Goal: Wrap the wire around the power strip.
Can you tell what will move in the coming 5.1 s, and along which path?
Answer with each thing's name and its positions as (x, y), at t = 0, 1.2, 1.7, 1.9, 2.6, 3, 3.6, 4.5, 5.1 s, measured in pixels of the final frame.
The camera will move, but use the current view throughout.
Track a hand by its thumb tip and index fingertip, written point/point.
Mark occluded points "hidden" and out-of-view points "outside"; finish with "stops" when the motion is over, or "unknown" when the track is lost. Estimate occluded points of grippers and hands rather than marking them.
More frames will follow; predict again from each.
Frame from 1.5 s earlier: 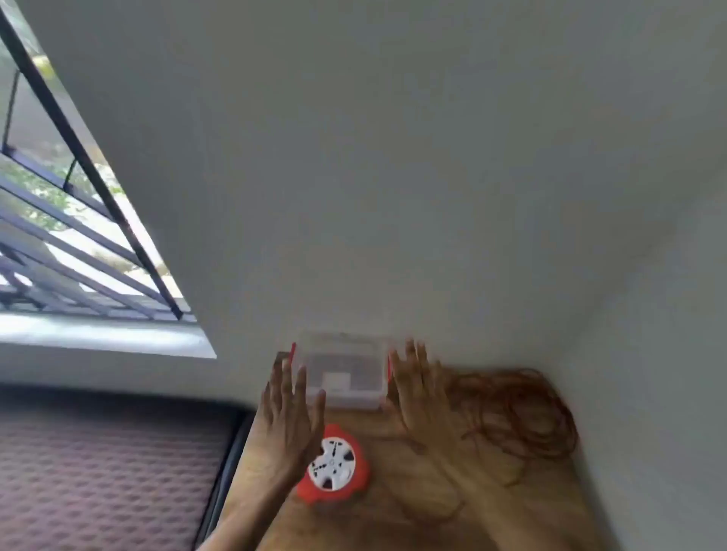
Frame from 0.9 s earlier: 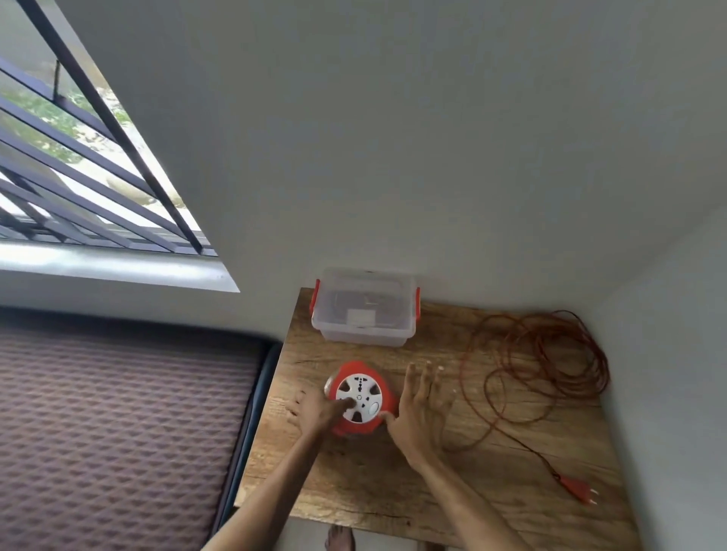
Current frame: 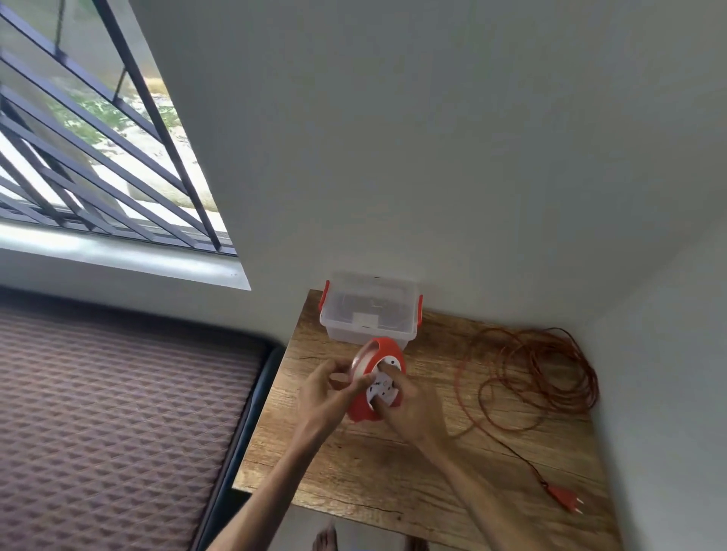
red and white round power strip reel: (377, 379) (353, 384) (369, 377) (376, 361) (388, 348) (377, 344) (379, 338) (384, 338) (383, 333)
left hand: (372, 370)/(356, 358) (333, 334)/(378, 345) (351, 327)/(392, 333) (370, 313)/(402, 321) (383, 305)/(407, 305) (358, 304)/(397, 315) (361, 299)/(395, 301) (368, 296)/(401, 301) (377, 295)/(399, 293)
right hand: (370, 393)/(382, 360) (354, 411)/(347, 358) (372, 398)/(371, 351) (399, 330)/(392, 378) (412, 324)/(404, 364) (387, 365)/(376, 323) (388, 359)/(383, 319) (397, 359)/(380, 324) (403, 314)/(403, 340)

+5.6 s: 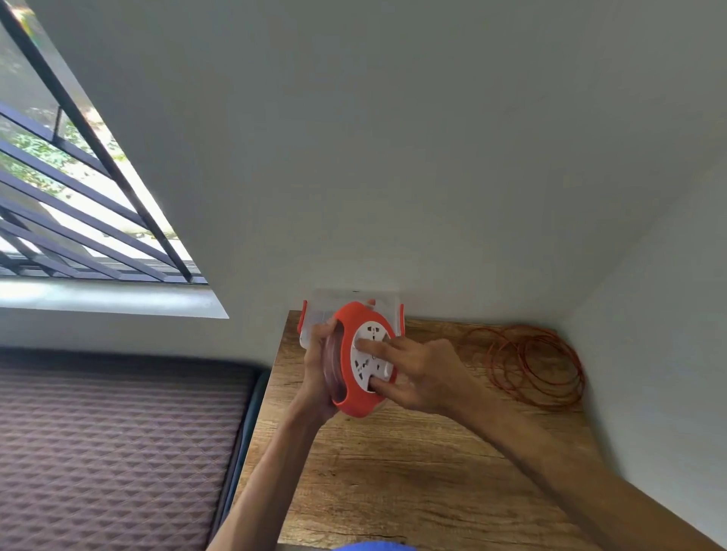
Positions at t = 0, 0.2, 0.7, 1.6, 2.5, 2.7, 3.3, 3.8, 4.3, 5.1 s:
red and white round power strip reel: (360, 358) (365, 355) (359, 363) (358, 354) (354, 352) (355, 355) (357, 349) (352, 347) (369, 346) (367, 351)
red wire with plug: (532, 366) (532, 366) (532, 366) (532, 366) (532, 366) (532, 366) (532, 366) (532, 366) (519, 354) (524, 358)
left hand: (338, 318)/(376, 310) (366, 315)/(390, 307) (337, 322)/(371, 315) (335, 316)/(374, 308) (323, 316)/(362, 308) (326, 316)/(367, 309) (330, 308)/(374, 308) (327, 311)/(359, 301) (376, 314)/(381, 300) (347, 320)/(375, 301)
right hand: (368, 379)/(362, 336) (387, 323)/(385, 361) (362, 378)/(364, 333) (368, 372)/(355, 332) (371, 376)/(352, 334) (375, 374)/(352, 344) (370, 368)/(357, 330) (365, 364)/(355, 331) (391, 324)/(383, 371) (389, 319)/(386, 363)

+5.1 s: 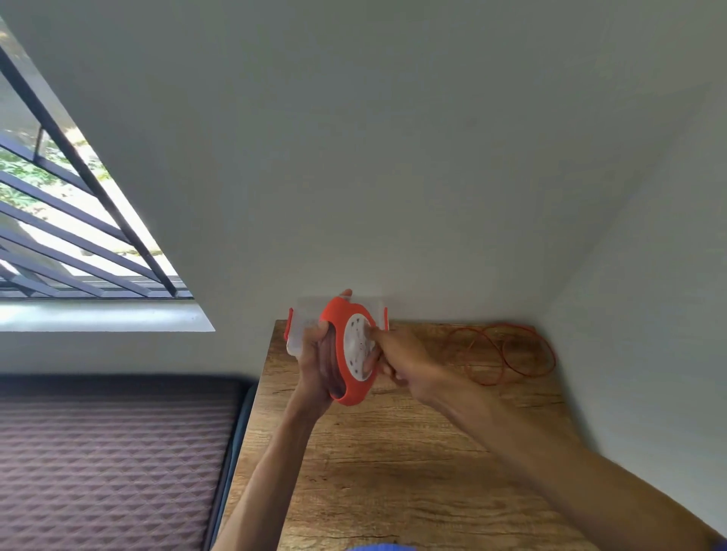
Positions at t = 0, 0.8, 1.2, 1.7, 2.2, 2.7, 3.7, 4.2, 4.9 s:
red and white round power strip reel: (349, 350) (344, 355) (352, 353) (346, 359) (349, 363) (360, 364) (352, 371) (343, 362) (363, 365)
red wire with plug: (500, 352) (486, 358) (485, 358) (482, 357) (474, 357) (468, 357) (474, 433) (458, 364) hidden
left hand: (328, 320)/(355, 302) (316, 316)/(352, 305) (344, 317)/(363, 304) (316, 321)/(355, 314) (336, 322)/(364, 314) (350, 324)/(371, 318) (333, 328)/(365, 321) (327, 325)/(351, 316) (353, 329)/(386, 330)
right hand: (369, 319)/(368, 361) (347, 371)/(344, 321) (376, 335)/(366, 371) (352, 381)/(345, 332) (373, 340)/(371, 363) (363, 339)/(369, 353) (370, 387)/(343, 359) (364, 364)/(364, 347) (383, 340)/(376, 387)

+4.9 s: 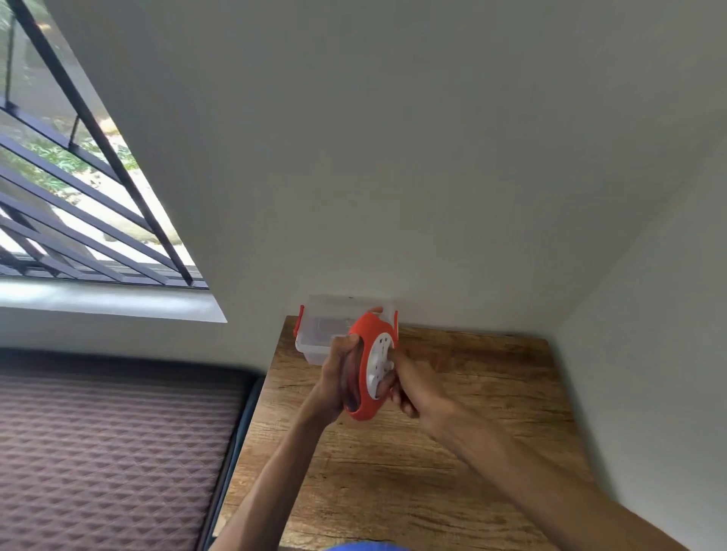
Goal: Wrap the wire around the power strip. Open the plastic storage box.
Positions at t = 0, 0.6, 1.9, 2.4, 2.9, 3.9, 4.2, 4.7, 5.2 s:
red and white round power strip reel: (370, 366) (367, 370) (361, 371) (359, 368) (364, 377) (362, 372) (357, 376) (348, 386) (413, 421)
red wire with plug: hidden hidden hidden hidden hidden (400, 356) (395, 360) (389, 366) (465, 404)
left hand: (362, 329)/(395, 332) (355, 329)/(382, 324) (353, 332)/(380, 325) (348, 325)/(375, 321) (353, 339)/(382, 336) (349, 331)/(375, 327) (342, 335)/(375, 341) (316, 354)/(352, 358) (332, 382)/(349, 387)
right hand: (392, 343)/(382, 390) (362, 369)/(375, 349) (387, 344)/(378, 384) (371, 387)/(358, 347) (369, 349)/(380, 374) (369, 388)/(362, 348) (363, 393)/(360, 349) (372, 406)/(368, 406) (431, 439)/(446, 437)

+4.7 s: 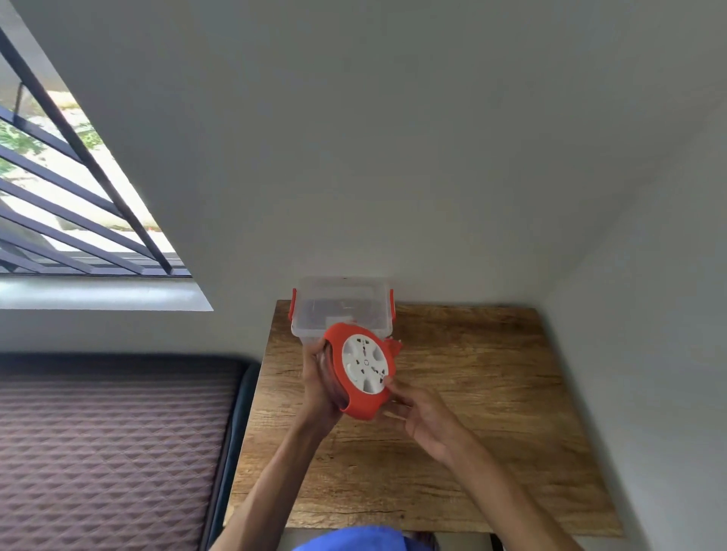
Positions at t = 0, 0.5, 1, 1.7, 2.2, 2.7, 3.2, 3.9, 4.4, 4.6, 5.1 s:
red and white round power strip reel: (360, 369) (421, 397) (434, 370) (416, 354) (416, 354) (416, 354) (416, 354) (416, 354) (416, 354) (416, 354) (420, 363)
red wire with plug: (393, 345) (465, 377) (465, 353) (452, 343) stops
clear plastic storage box with red latches: (342, 310) (342, 310) (342, 310) (342, 302) (338, 299) (335, 297) (333, 293) (329, 293) (322, 301) stops
clear plastic box lid: (342, 303) (342, 303) (342, 303) (342, 298) (340, 299) (338, 300) (336, 299) (334, 301) (340, 368) (338, 390) (336, 393)
left hand: (321, 339)/(357, 340) (336, 365)/(352, 369) (319, 373)/(328, 374) (293, 299)/(292, 305) (278, 305)/(285, 317) (294, 286)/(299, 298) (269, 273)/(304, 297) (258, 280)/(293, 291) (286, 316)/(292, 319) (285, 328)/(286, 320) (283, 323)/(279, 311)
right hand: (381, 386)/(375, 387) (437, 413)/(450, 410) (449, 383)/(456, 382) (390, 299)/(389, 306) (396, 303)/(391, 304) (388, 303)/(378, 310) (396, 303)/(386, 295) (387, 303)/(386, 295) (387, 368)/(391, 361) (384, 393)/(391, 384) (422, 372)/(440, 378)

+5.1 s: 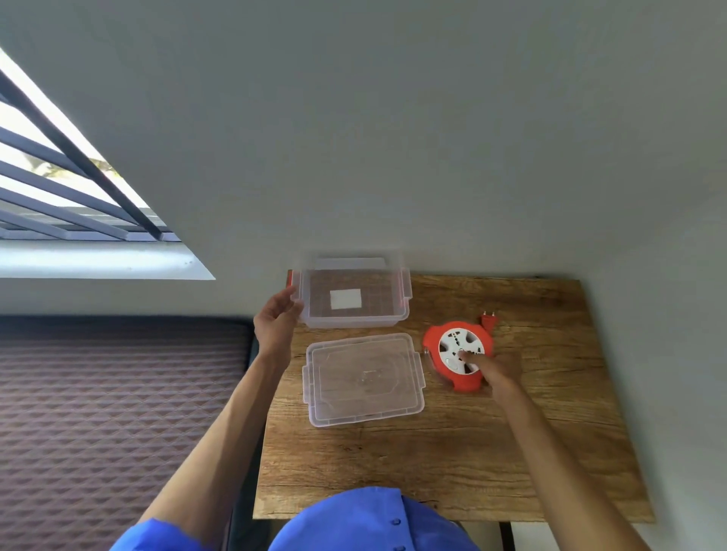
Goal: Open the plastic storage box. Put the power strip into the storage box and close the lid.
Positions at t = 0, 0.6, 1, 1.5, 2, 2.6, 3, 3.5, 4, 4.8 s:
red and white round power strip reel: (459, 353) (400, 273) (357, 294) (352, 290) (360, 288) stops
red wire with plug: (488, 323) (422, 219) (320, 272) stops
clear plastic box lid: (363, 379) (363, 379) (363, 379) (363, 379) (361, 378) (368, 383) (389, 395) (395, 376) (397, 301) (352, 284)
left hand: (300, 306)/(294, 291) (300, 303)/(294, 303) (301, 300)/(296, 302) (301, 300)/(297, 303) (300, 301)/(295, 302) (296, 375)/(310, 353) (297, 379)/(300, 388) (314, 370)/(328, 361) (314, 303)/(314, 290) (301, 293)/(289, 287)
right hand: (457, 359)/(476, 364) (419, 271)/(435, 257) (355, 284)/(358, 262) (356, 292)/(352, 278) (396, 415)/(380, 403) (376, 352)/(373, 336) (439, 364)/(452, 352) (452, 365)/(450, 356) (468, 319)/(463, 312) (412, 284)/(414, 286)

